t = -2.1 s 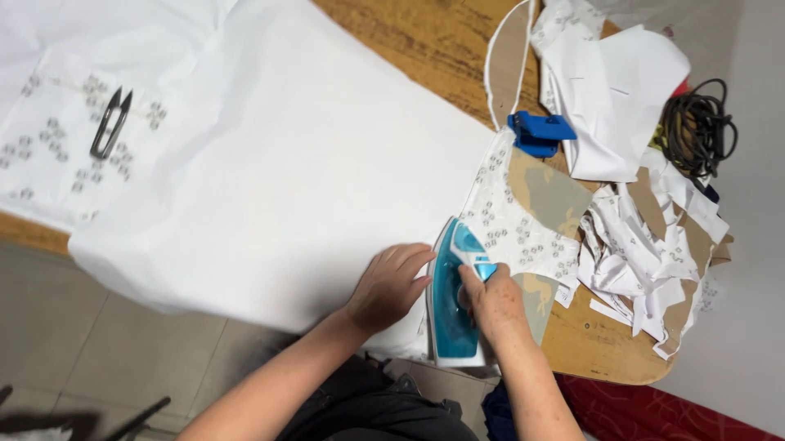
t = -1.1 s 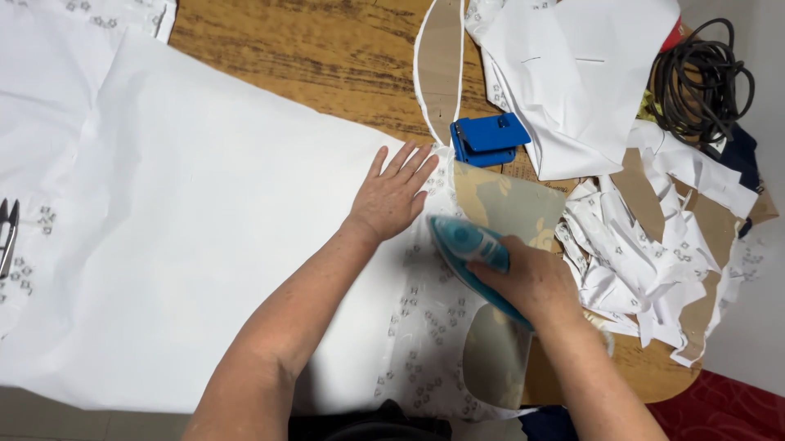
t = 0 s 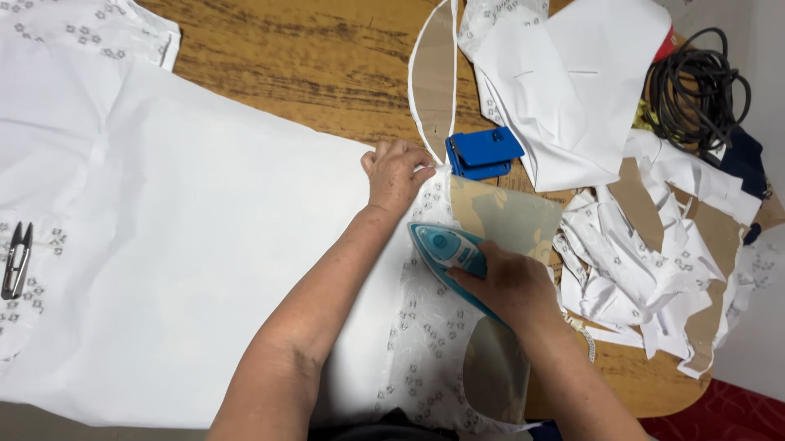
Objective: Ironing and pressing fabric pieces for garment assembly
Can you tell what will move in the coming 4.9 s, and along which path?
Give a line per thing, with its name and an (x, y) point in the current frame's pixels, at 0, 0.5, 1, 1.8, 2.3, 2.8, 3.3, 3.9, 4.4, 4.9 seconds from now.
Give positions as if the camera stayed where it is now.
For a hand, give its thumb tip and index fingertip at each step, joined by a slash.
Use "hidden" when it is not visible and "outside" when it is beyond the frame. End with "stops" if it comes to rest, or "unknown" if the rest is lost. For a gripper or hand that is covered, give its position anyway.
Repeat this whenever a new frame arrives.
teal and white steam iron: (464, 267) (464, 253) (456, 298) (461, 254) (447, 237) (437, 260) (425, 322) (420, 266) (359, 419) outside
white garment panel with floral yoke: (239, 263) (231, 265) (239, 262) (227, 259) (230, 264) (247, 266) (242, 264) (261, 262) stops
left hand: (432, 176)/(426, 165) (416, 152)/(413, 145) (417, 178)/(416, 182) (433, 160)/(432, 158) (417, 165)/(419, 148) (404, 247)/(413, 231) (415, 210)/(419, 190) (387, 278)/(389, 255) outside outside
right hand: (454, 272)/(484, 262) (455, 231)/(487, 243) (447, 287)/(479, 287) (447, 238)/(474, 255) (439, 212)/(468, 233) (442, 240)/(482, 260) (424, 318)/(455, 325) (414, 234)/(456, 238) (373, 374)/(414, 368) (367, 373)/(408, 371)

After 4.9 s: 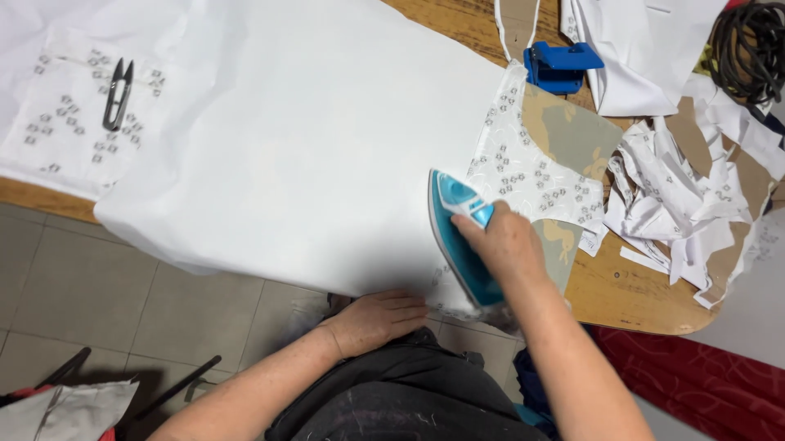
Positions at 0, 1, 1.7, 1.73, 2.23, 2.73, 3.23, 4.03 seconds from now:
teal and white steam iron: (467, 238) (692, 313) (691, 300) stops
white garment panel with floral yoke: (325, 153) (325, 153) (326, 169) (328, 167) (379, 219) (515, 15) (442, 109) (459, 150)
left hand: (404, 325)/(426, 319) (444, 316)/(442, 304) (447, 339)/(442, 325) (450, 344)/(446, 327) (306, 406)/(305, 342) outside (310, 221)/(300, 234) (393, 272)/(384, 260)
right hand: (457, 217)/(486, 227) (663, 327)/(694, 319) (525, 189)/(549, 163) (521, 185)/(546, 165) (605, 300)/(580, 274) outside (540, 290)/(544, 292) (589, 297)/(595, 292)

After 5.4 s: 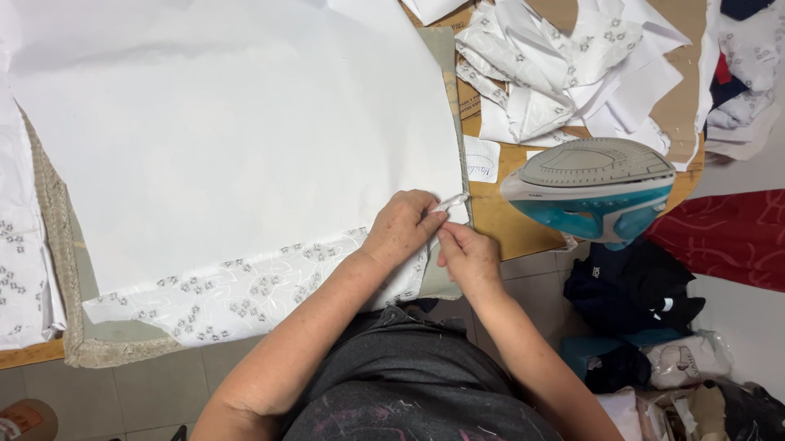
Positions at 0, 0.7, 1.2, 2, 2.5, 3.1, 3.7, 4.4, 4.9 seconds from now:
white garment panel with floral yoke: (245, 159) (245, 150) (244, 152) (250, 164) (263, 184) (270, 196) (255, 195) (247, 174) (250, 169)
left hand: (444, 214)/(436, 215) (431, 207)/(424, 212) (440, 232)/(444, 213) (417, 273)/(421, 231) (313, 315)/(321, 305) (383, 325)/(381, 332) (405, 326)/(390, 315) (395, 312)/(392, 309) (402, 318)/(393, 301)
right hand: (441, 234)/(436, 227) (432, 217)/(429, 216) (471, 207)/(455, 222) (463, 212)/(474, 199) (416, 242)/(406, 222) (417, 313)/(423, 305) (406, 313)/(411, 317) (402, 285)/(412, 290) (395, 270)/(408, 270)

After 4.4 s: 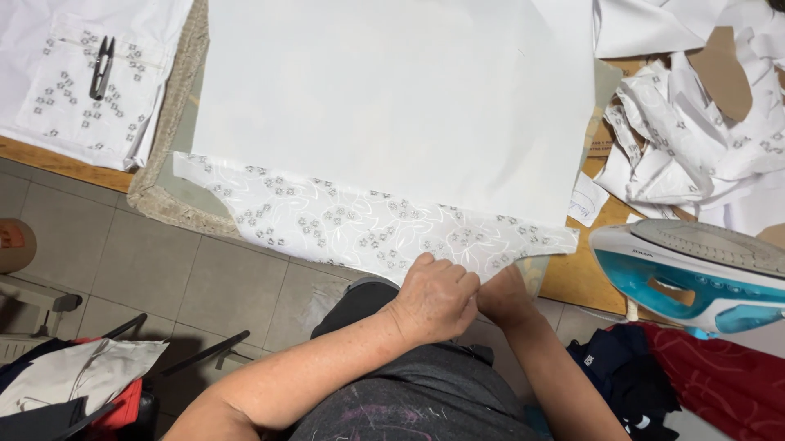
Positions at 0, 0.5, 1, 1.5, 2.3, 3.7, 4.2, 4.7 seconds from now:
left hand: (468, 297)/(467, 293) (472, 305)/(468, 287) (439, 271)/(450, 215) (467, 278)/(477, 222) (522, 273)/(543, 221) (211, 143)/(176, 148) (210, 142)/(193, 156) (207, 145)/(192, 152)
right hand: (468, 278)/(474, 287) (458, 263)/(469, 269) (477, 269)/(492, 276) (496, 270)/(514, 276) (533, 257)/(543, 230) (491, 208)/(511, 169) stops

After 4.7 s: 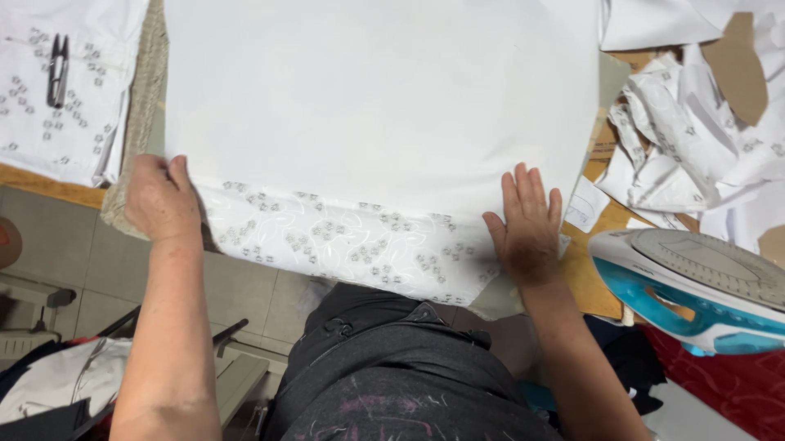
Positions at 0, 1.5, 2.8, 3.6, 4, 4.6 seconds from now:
left hand: (180, 157)/(163, 166) (483, 224)/(470, 217) (500, 223)/(484, 219) (511, 225)/(497, 222) (512, 231)/(499, 221) (513, 223)/(499, 221)
right hand: (488, 216)/(508, 177) (512, 223)/(519, 226) (526, 233)/(530, 227) (531, 228)/(531, 230) (532, 223)/(534, 231) (503, 257)/(509, 240)

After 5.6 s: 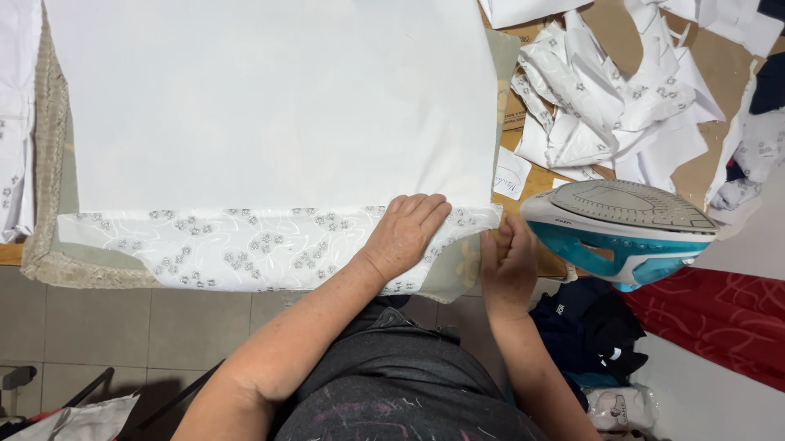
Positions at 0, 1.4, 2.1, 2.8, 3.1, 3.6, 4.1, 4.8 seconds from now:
teal and white steam iron: (619, 232) (619, 232) (619, 232) (619, 232) (619, 232) (619, 236) (447, 251) (458, 218)
white garment panel with floral yoke: (280, 123) (285, 121) (285, 118) (284, 117) (286, 115) (278, 126) (256, 141) (271, 147)
left hand: (435, 220)/(448, 206) (461, 207)/(448, 215) (460, 198)/(448, 210) (461, 200)/(448, 208) (479, 230)/(463, 213) (483, 258)/(480, 204) (148, 236)/(103, 238) (120, 209)/(64, 223)
right hand: (481, 232)/(502, 221) (466, 230)/(466, 219) (465, 231)/(463, 212) (454, 226)/(461, 212) (483, 233)/(485, 221) (581, 263)/(618, 256) (442, 276)/(475, 255) (446, 239)/(480, 214)

